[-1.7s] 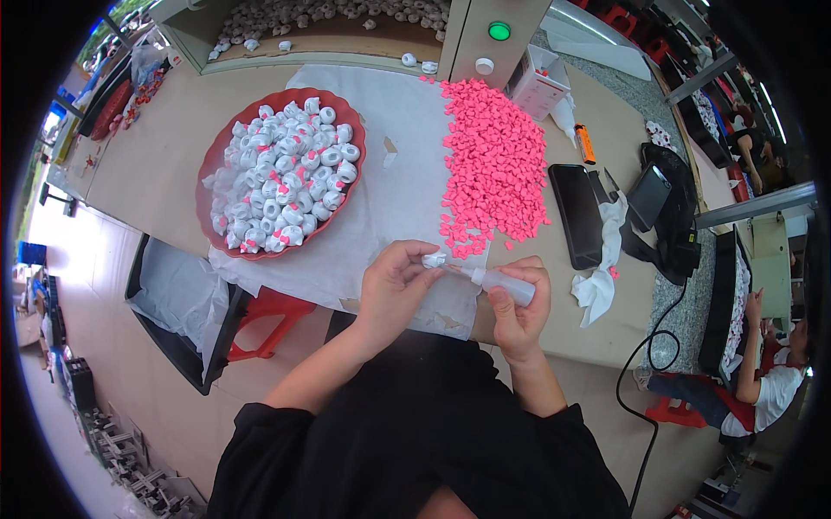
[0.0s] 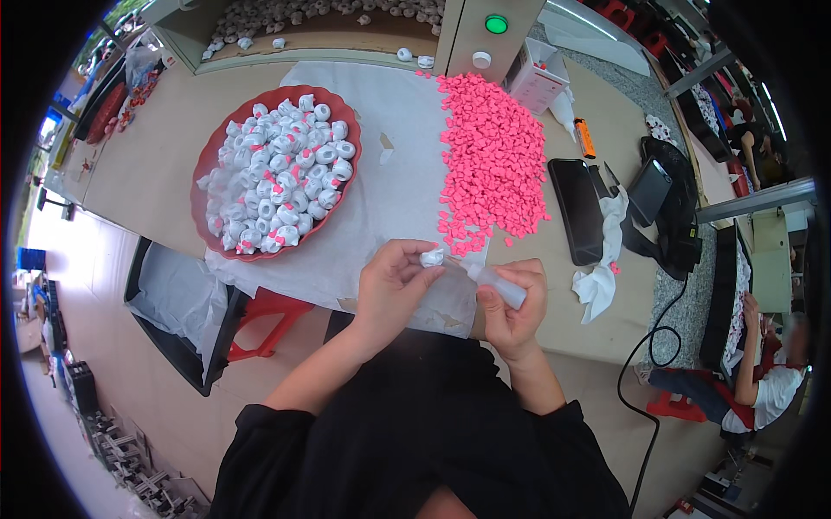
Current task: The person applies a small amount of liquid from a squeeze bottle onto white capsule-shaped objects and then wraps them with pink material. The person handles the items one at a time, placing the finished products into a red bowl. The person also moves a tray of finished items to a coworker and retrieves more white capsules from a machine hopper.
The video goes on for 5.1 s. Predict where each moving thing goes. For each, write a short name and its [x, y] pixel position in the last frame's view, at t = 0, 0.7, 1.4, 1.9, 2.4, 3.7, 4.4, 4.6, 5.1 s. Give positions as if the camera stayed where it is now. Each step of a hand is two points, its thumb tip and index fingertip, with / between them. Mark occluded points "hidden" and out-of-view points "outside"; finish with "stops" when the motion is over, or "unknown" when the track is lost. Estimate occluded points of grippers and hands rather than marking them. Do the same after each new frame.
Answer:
translucent squeeze bottle: [500, 285] [498, 287] [517, 281] [554, 256] [539, 256] [498, 276] [490, 280] [485, 284] [485, 285]
white capsule-shaped piece: [431, 257] [430, 257] [431, 257] [446, 284] [440, 265] [447, 272] [440, 266] stops
small pink bow: hidden hidden [509, 243] [509, 243] [509, 242] [454, 278] [447, 268] stops
left hand: [436, 271]/[431, 250] [432, 269]/[427, 247] [433, 270]/[431, 247] [446, 296]/[447, 273] [443, 276]/[441, 255] [439, 280]/[452, 262] [442, 273]/[450, 255] [437, 278]/[447, 259] [437, 279]/[446, 256]
right hand: [479, 285]/[500, 270] [477, 289]/[497, 274] [505, 281]/[519, 265] [545, 263]/[557, 240] [524, 252]/[524, 240] [460, 281]/[463, 262] [456, 274]/[455, 265] stops

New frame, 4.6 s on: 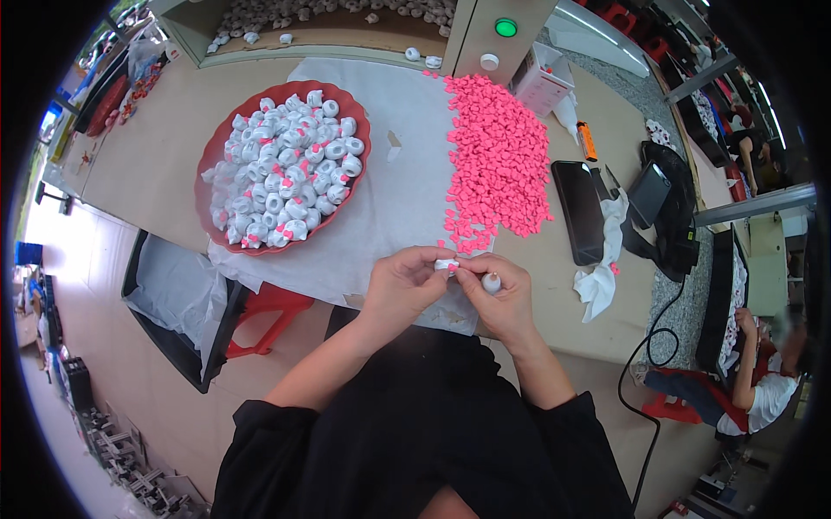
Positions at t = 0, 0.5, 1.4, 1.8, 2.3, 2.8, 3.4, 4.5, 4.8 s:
translucent squeeze bottle: [491, 282] [491, 282] [493, 283] [494, 279] [493, 284] [487, 288] [580, 136] [585, 150] [585, 150]
red scalloped bowl: [283, 167] [283, 167] [283, 167] [283, 167] [283, 167] [283, 167] [283, 167] [286, 162] [383, 140]
left hand: [443, 274]/[453, 256] [444, 276]/[452, 253] [444, 271]/[453, 255] [447, 269]/[455, 249] [446, 277]/[454, 253] [445, 277]/[451, 253] [276, 175]/[269, 157] [214, 178]/[220, 157] [263, 146]/[278, 119]
right hand: [461, 273]/[459, 264] [462, 274]/[458, 260] [461, 274]/[460, 265] [462, 270]/[460, 263] [462, 276]/[460, 262] [459, 279]/[460, 265] [564, 139]/[579, 132] [345, 173]/[336, 153] [498, 214]/[497, 150]

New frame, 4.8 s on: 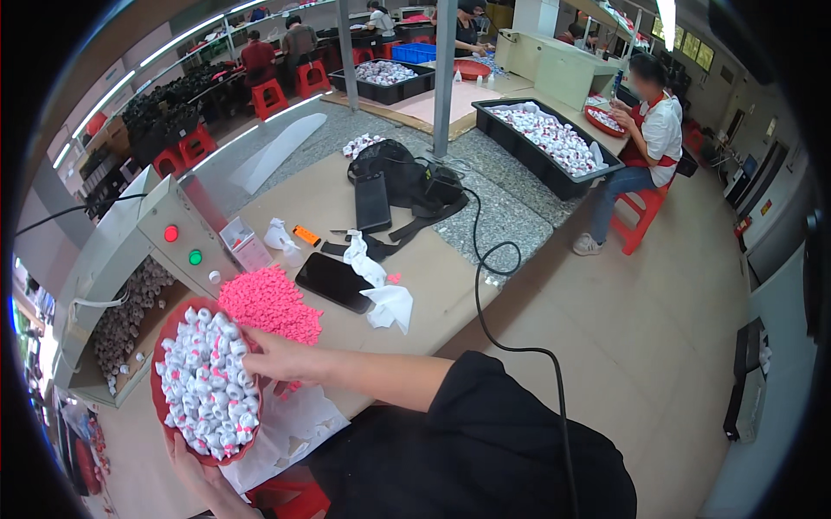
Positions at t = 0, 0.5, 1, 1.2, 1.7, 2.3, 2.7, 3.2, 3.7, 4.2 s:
red scalloped bowl: [206, 381] [395, 212] [494, 187] [500, 186] [503, 187] [534, 170] [574, 160] [612, 160] [626, 124] hidden
left hand: [177, 428]/[172, 410] [309, 232]/[313, 210] [426, 182]/[433, 164] [432, 181]/[437, 163] [438, 184]/[445, 166] [480, 156]/[475, 141] [535, 185]/[522, 172] [342, 263]/[344, 242] [191, 374]/[197, 355] [152, 387]/[147, 381]
right hand: [249, 369]/[236, 336] [462, 237]/[461, 180] [550, 227]/[546, 180] [555, 225]/[548, 187] [561, 220]/[540, 192] [587, 218]/[570, 180] [615, 211]/[611, 177] [640, 201]/[639, 179] [625, 140]/[617, 143] [298, 329]/[292, 326]

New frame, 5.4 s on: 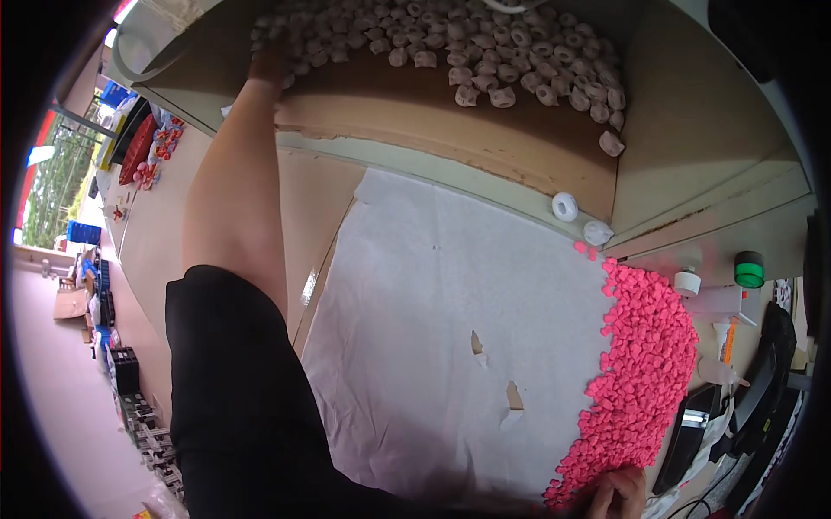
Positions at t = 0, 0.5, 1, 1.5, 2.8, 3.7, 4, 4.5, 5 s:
bunch of white capsule-shaped pieces: hidden hidden [521, 74] [521, 74] [513, 66] [541, 182] [554, 247] [558, 299] [553, 300]
left hand: [298, 31]/[294, 35] [420, 4]/outside [324, 75]/[305, 77] [422, 127]/[407, 125] [498, 11]/[484, 4] [595, 114]/[578, 103] [606, 193]/[585, 181] [458, 217]/[456, 193] [534, 240]/[511, 210]
right hand: [606, 483]/[606, 476] [611, 484]/[613, 478] [611, 485]/[616, 478] [614, 499]/[619, 495] [611, 497]/[615, 492] [626, 497]/[629, 494] [634, 494]/[639, 493] [633, 486]/[637, 480] [688, 480]/[696, 469]

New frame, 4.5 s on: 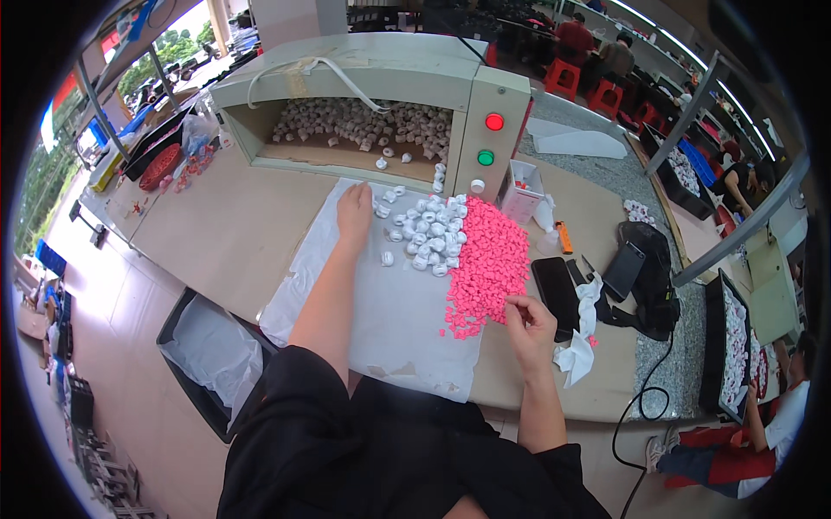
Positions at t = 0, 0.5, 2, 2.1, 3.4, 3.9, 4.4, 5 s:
translucent squeeze bottle: [547, 241] [547, 241] [536, 318] [533, 321] [509, 352] [507, 354] stops
white capsule-shaped piece: hidden [404, 281] [425, 303] [425, 306] [453, 349] stops
left hand: [377, 189]/[377, 187] [412, 202]/[404, 198] [428, 319]/[426, 302] [431, 321]/[430, 305] [452, 355]/[453, 334] stops
right hand: [511, 307]/[510, 300] [579, 320]/[581, 310] [535, 323]/[534, 307] [532, 327]/[531, 312] [499, 352]/[507, 339] unknown

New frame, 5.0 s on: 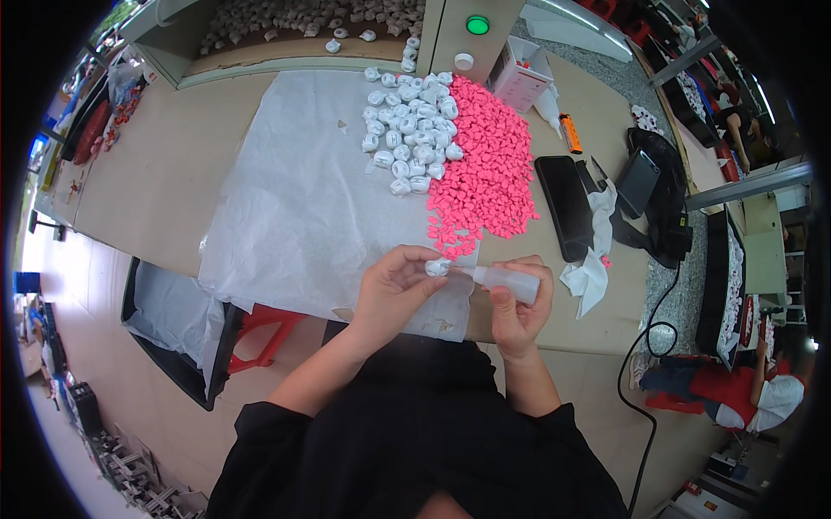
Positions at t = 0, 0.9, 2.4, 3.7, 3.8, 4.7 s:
translucent squeeze bottle: [508, 283] [505, 288] [539, 258] [492, 244] [510, 243] [487, 278]
small pink bow: hidden hidden hidden [475, 236] [488, 230] [449, 283]
right hand: [494, 288]/[511, 266] [484, 293]/[510, 272] [536, 264]/[543, 246] [487, 243]/[487, 232] [496, 238]/[496, 230] [450, 284]/[455, 271]

